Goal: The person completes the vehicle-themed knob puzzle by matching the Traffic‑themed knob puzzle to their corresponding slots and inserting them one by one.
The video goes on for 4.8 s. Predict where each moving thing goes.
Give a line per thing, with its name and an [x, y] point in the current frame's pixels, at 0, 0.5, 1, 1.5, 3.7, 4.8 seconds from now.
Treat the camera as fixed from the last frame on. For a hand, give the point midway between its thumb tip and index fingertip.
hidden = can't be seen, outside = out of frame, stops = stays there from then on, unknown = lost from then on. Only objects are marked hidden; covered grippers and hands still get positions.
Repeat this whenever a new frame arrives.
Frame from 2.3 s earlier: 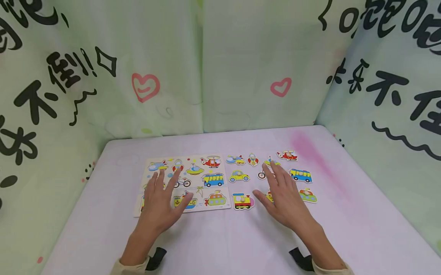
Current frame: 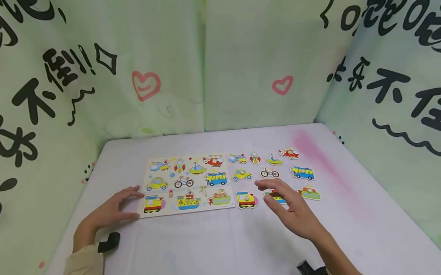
right hand: [265, 189] [263, 187] [257, 186] [252, 190] [249, 196] [250, 177]

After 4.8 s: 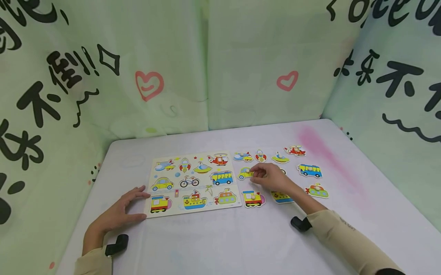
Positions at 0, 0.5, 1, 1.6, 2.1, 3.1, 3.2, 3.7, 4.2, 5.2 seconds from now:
blue and yellow airplane puzzle piece: [243, 157] [243, 157] [243, 157] [241, 157] [240, 158] [236, 155] [232, 156] [220, 159] [206, 161] [190, 165]
right hand: [256, 175] [255, 167] [251, 158] [247, 155] [246, 154] [242, 153] [239, 154] [226, 157] [213, 159] [197, 164]

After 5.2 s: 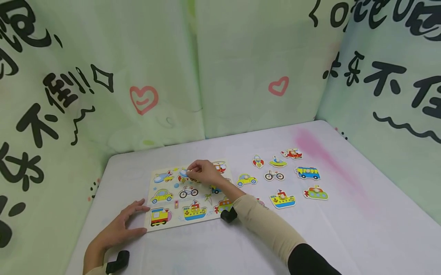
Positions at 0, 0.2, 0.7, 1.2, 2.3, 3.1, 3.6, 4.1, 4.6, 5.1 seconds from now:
blue and yellow airplane puzzle piece: [187, 173] [186, 174] [183, 175] [174, 173] [163, 175] stops
right hand: [194, 171] [194, 172] [191, 173] [183, 171] [172, 171] [170, 174] [170, 174] [169, 175] [170, 172] [174, 170]

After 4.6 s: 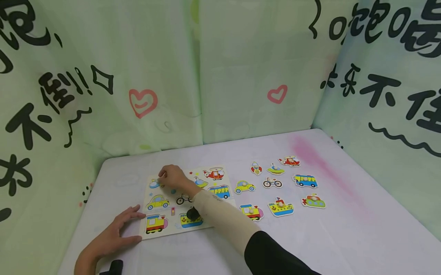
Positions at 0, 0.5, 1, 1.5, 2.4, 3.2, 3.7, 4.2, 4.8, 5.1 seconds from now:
right hand: [167, 177] [172, 174] [175, 172] [181, 170] [186, 178] [205, 176] [222, 172] [237, 167] [250, 165] [253, 164]

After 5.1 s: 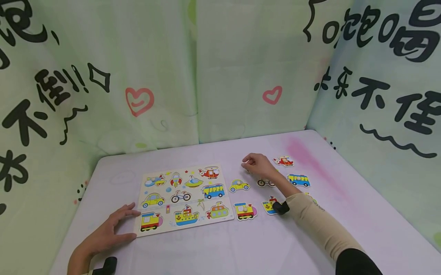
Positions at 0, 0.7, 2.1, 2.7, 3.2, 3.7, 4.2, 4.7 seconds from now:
red-finned rocket puzzle piece: hidden [250, 168] [250, 167] [246, 167] [239, 165] [227, 165] [215, 165] [200, 170]
right hand: [248, 164] [254, 165] [255, 163] [251, 163] [243, 162] [231, 163] [220, 164] [205, 168]

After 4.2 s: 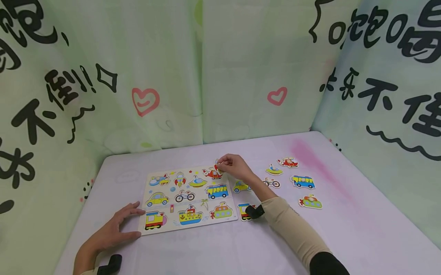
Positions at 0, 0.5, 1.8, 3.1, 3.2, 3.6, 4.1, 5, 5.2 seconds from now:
red-finned rocket puzzle piece: [219, 166] [204, 170] [181, 175] [178, 181] stops
right hand: [224, 165] [209, 169] [187, 172] [185, 177] [185, 177] [185, 178] [188, 174] [206, 169] [212, 168]

